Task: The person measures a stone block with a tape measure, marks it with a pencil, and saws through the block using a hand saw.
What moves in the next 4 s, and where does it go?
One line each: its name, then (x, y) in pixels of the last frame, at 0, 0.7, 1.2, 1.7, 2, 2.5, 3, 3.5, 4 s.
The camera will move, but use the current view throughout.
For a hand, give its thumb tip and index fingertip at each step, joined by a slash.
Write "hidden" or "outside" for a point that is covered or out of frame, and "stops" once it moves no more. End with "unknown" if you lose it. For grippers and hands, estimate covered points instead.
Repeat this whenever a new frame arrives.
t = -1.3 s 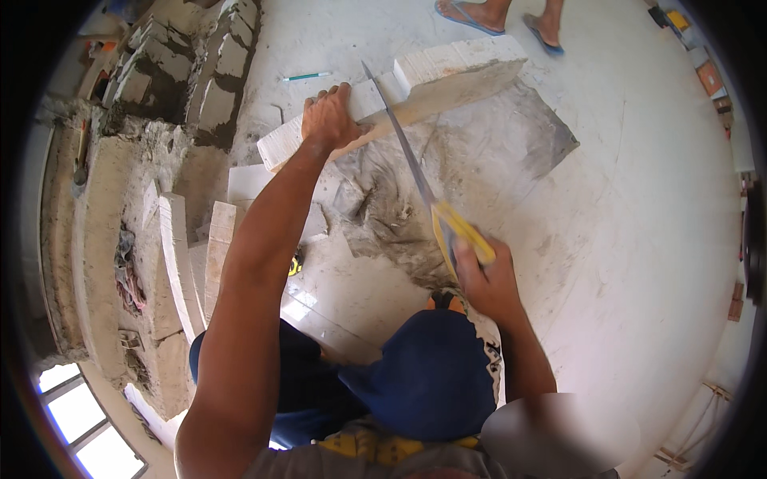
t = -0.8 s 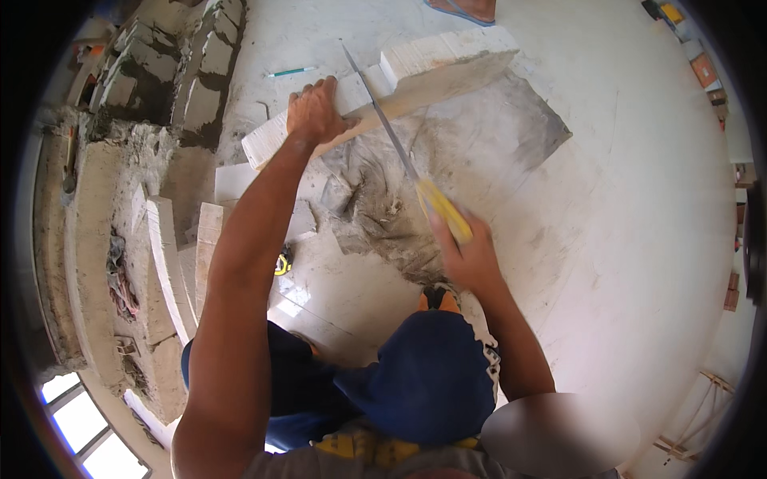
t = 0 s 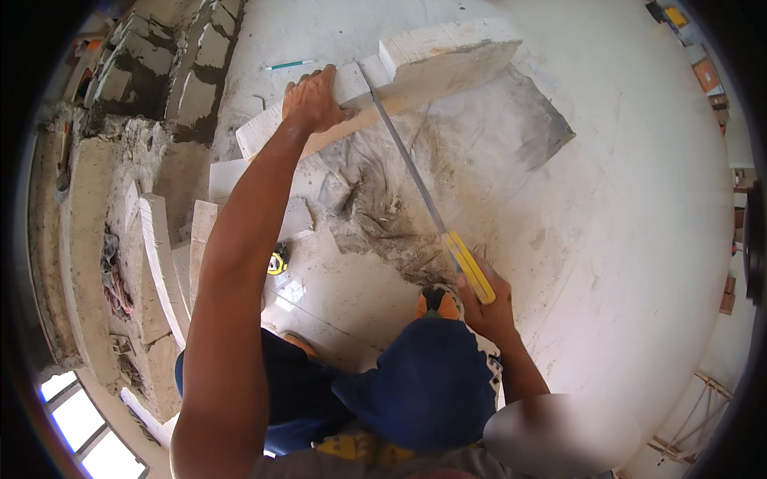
hand saw with yellow handle: (443, 232) (402, 141) (402, 136) (396, 129) (442, 235) (437, 233) (436, 227) (433, 216) (425, 199)
right hand: (458, 275)/(461, 248) (412, 173)/(424, 167) (408, 170)/(419, 161) (406, 173)/(417, 157) (452, 258)/(455, 237) (447, 261)/(452, 241) (446, 252)/(451, 231) (441, 240)/(444, 225) (430, 222)/(435, 208)

